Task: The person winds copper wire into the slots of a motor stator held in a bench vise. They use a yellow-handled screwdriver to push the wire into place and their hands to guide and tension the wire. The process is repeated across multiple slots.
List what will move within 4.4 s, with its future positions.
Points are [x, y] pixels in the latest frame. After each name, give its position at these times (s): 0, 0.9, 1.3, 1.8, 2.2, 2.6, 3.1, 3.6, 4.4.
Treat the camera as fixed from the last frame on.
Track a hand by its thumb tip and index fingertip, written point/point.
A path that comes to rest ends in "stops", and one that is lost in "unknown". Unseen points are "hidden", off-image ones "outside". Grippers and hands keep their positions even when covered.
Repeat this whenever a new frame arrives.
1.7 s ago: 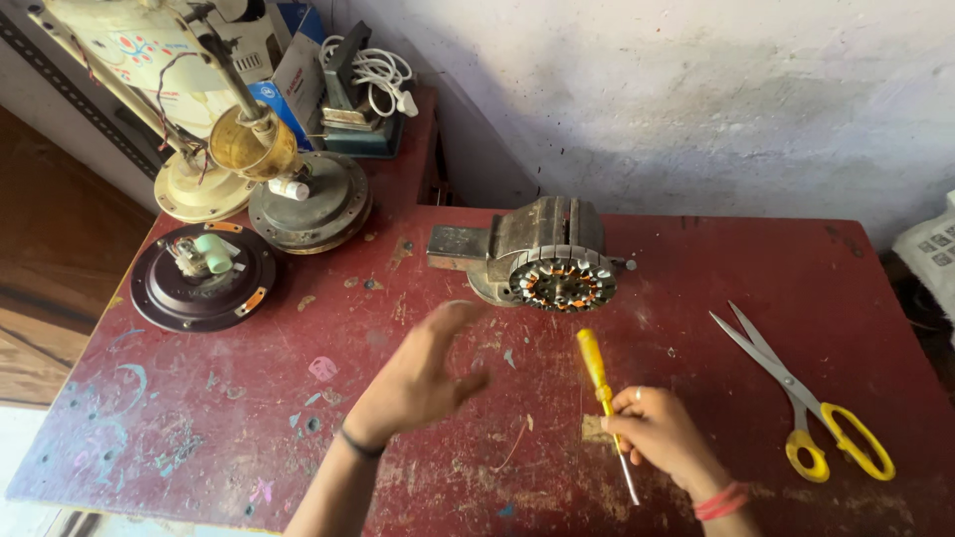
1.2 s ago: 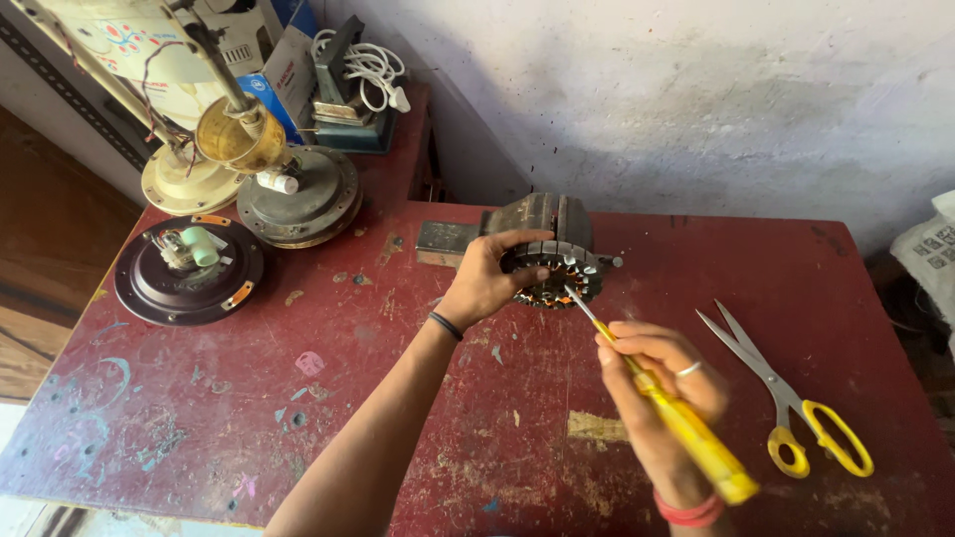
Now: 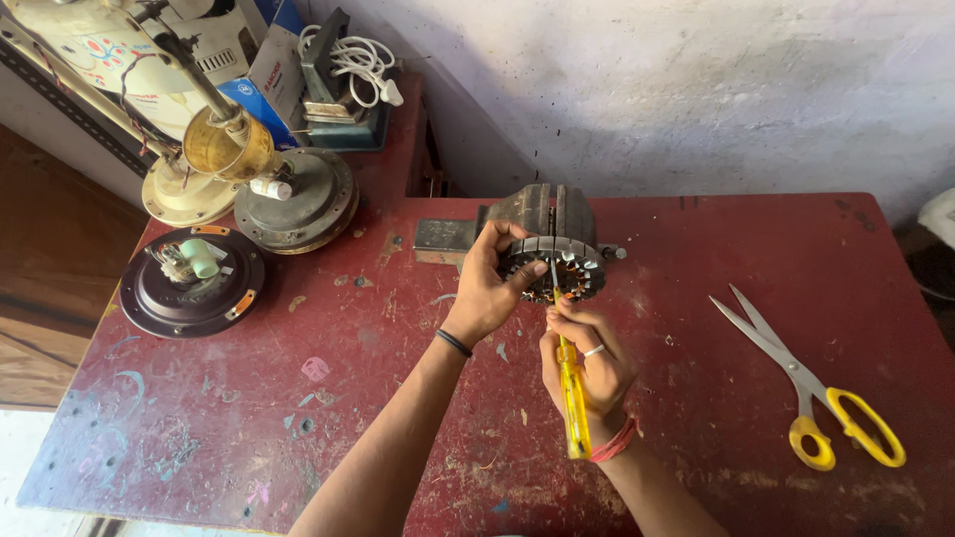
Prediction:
yellow-handled screwdriver: [567, 362] [563, 388] [569, 397] [538, 270] [527, 210] [525, 231] [662, 360] [699, 388] [694, 391]
left hand: [545, 267]/[526, 238] [544, 271]/[530, 242] [544, 275]/[533, 236] [547, 269]/[528, 240] [548, 269]/[534, 239] [546, 265]/[529, 240] [555, 275]/[539, 231] [555, 275]/[548, 237] [526, 277]/[515, 251]
right hand: [549, 324]/[553, 317] [551, 339]/[553, 334] [567, 340]/[569, 334] [560, 258]/[565, 258] [547, 219]/[553, 228] [545, 233]/[549, 239] [639, 302]/[636, 293] [666, 356]/[662, 351] [683, 340]/[679, 340]

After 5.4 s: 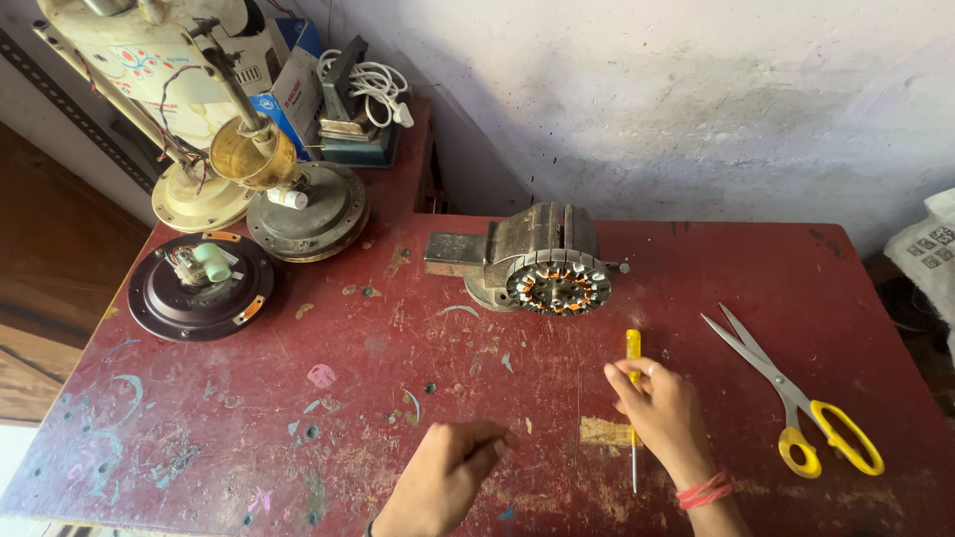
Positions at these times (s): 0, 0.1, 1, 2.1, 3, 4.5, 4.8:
thin copper wire: hidden hidden [548, 386] [530, 366] [521, 373] [558, 363] hidden
left hand: [499, 447]/[510, 440] [502, 477]/[515, 468] [550, 289]/[555, 266] [544, 264]/[539, 267] [545, 278]/[559, 293] [511, 422]/[531, 414] [502, 457]/[524, 453]
right hand: [610, 369]/[616, 368] [595, 355]/[586, 370] [542, 350]/[536, 350] [565, 232]/[568, 228] [562, 230]/[560, 231] [596, 285]/[594, 279] [552, 295]/[543, 309]

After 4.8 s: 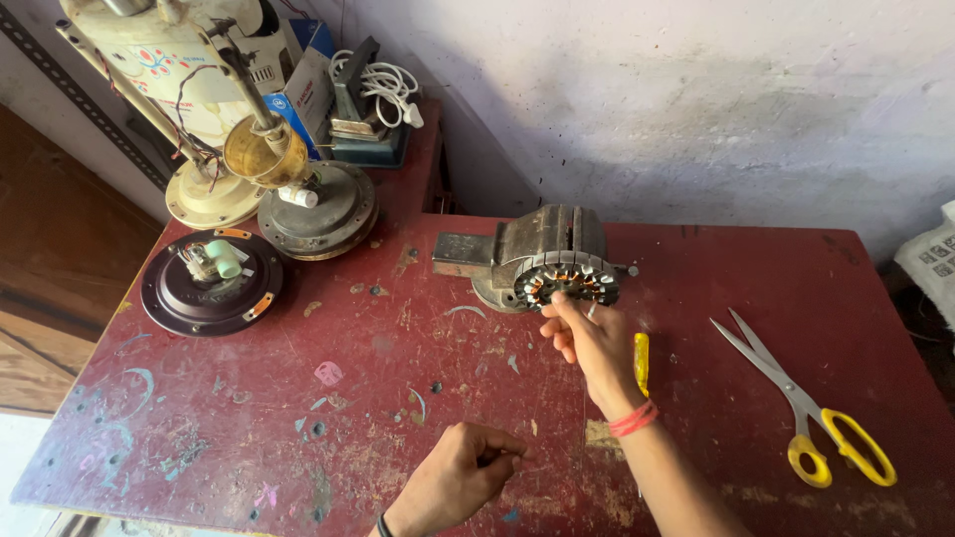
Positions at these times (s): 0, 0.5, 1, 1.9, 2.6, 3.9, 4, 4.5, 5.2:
thin copper wire: hidden hidden hidden [557, 391] [541, 373] stops
left hand: [506, 465]/[528, 461] [518, 469]/[528, 466] [506, 486]/[526, 479] [552, 296]/[557, 286] [558, 270]/[560, 275] [552, 272]/[555, 268] [548, 272]/[552, 271] [545, 270]/[559, 274] [549, 270]/[561, 283]
right hand: [559, 301]/[549, 314] [565, 278]/[545, 309] [564, 303]/[555, 303] [550, 359]/[543, 361] [579, 234]/[581, 232] [562, 234]/[557, 242] [558, 236]/[554, 243] [559, 240]/[560, 247] [576, 232]/[575, 222]

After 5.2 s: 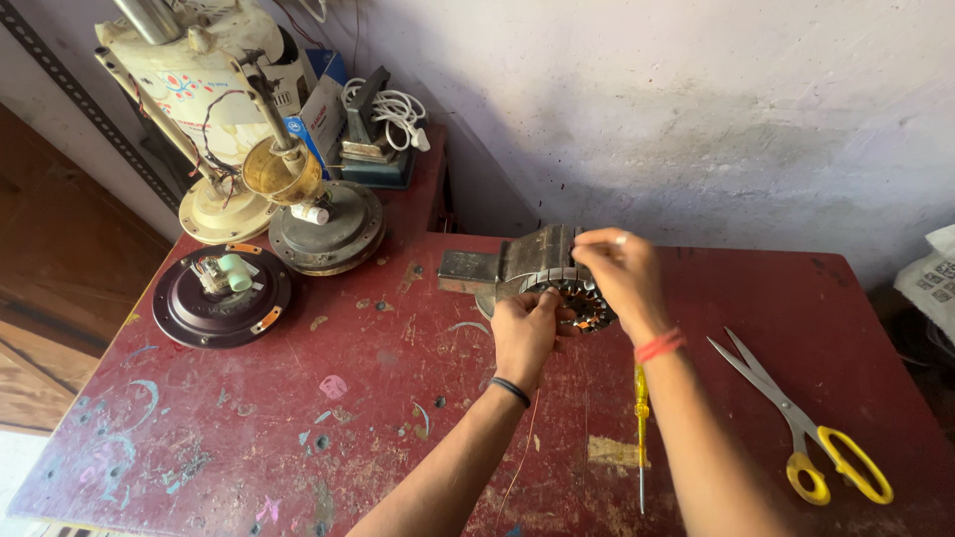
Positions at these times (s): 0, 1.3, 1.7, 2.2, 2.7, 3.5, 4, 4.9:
thin copper wire: [539, 395] [569, 345] [571, 357] [558, 379] hidden hidden hidden [537, 391]
left hand: [552, 289]/[563, 302] [559, 306]/[557, 265] [559, 308]/[557, 266] [563, 297]/[560, 271] [563, 298]/[565, 263] [558, 306]/[572, 265] [569, 325]/[575, 307] [556, 284]/[555, 293]
right hand: [579, 252]/[578, 243] [567, 343]/[569, 348] [572, 364]/[572, 373] [559, 390]/[558, 404] [499, 485]/[502, 495] [483, 520]/[490, 524] [539, 433]/[534, 438] [566, 256]/[567, 257]

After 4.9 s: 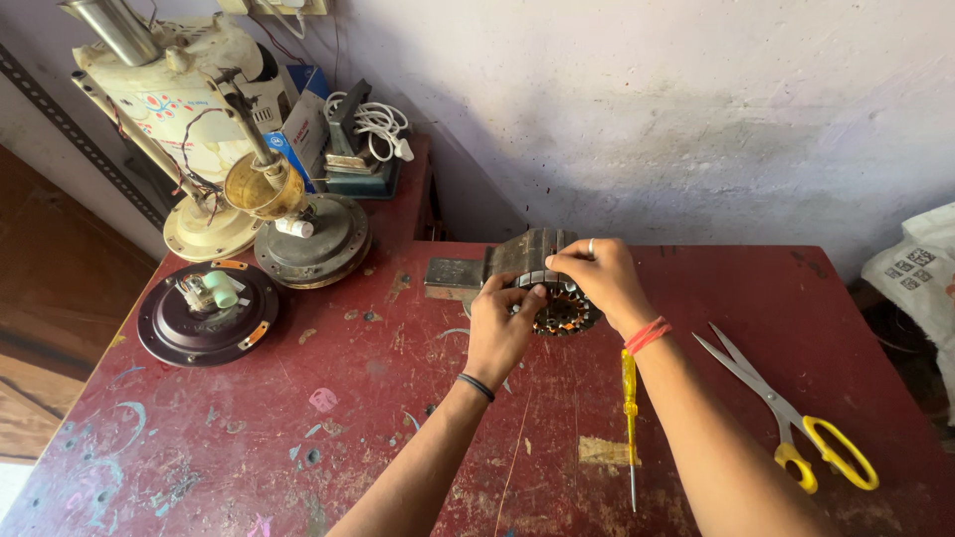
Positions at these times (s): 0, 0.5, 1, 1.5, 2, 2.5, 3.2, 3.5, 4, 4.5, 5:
thin copper wire: [528, 397] [532, 402] [554, 368] [562, 377] [566, 378] [571, 357] hidden hidden hidden hidden hidden
left hand: [542, 289]/[541, 299] [548, 318]/[529, 312] [548, 379]/[560, 382] [552, 410]/[564, 409] [558, 401]/[570, 399] [568, 369]/[570, 374] [513, 431]/[531, 416] [508, 454]/[526, 442] [511, 487]/[532, 477] [509, 518]/[529, 505] outside
right hand: [551, 261]/[552, 263] [556, 260]/[563, 273] [556, 265]/[560, 274] [550, 304]/[559, 258] [547, 301]/[557, 260] [550, 302]/[562, 257] [548, 302]/[560, 261] [551, 299]/[562, 264] [553, 300]/[573, 264] stops

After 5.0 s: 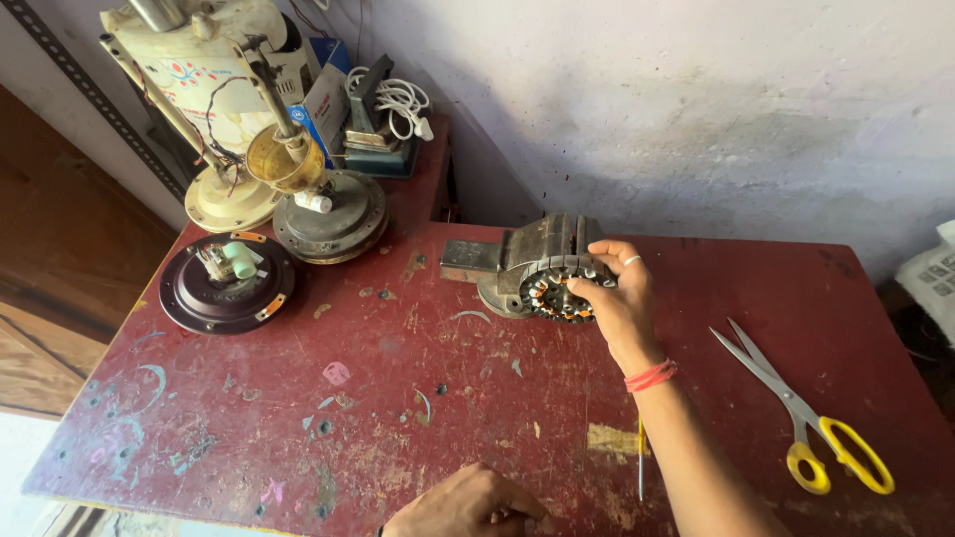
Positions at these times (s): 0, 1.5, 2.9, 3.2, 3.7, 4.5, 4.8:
thin copper wire: hidden [563, 360] [567, 312] [572, 320] [577, 341] [575, 361] hidden
left hand: [522, 524]/[547, 522] [562, 282]/[555, 272] [556, 281]/[567, 259] [550, 285]/[564, 262] [551, 291]/[556, 260] [564, 293]/[560, 266] [568, 294]/[574, 252]
right hand: [574, 284]/[591, 249] [587, 269]/[594, 263] [569, 312]/[567, 308] [568, 330]/[564, 329] [573, 363]/[568, 359] [574, 380]/[567, 365] [573, 405]/[564, 393]

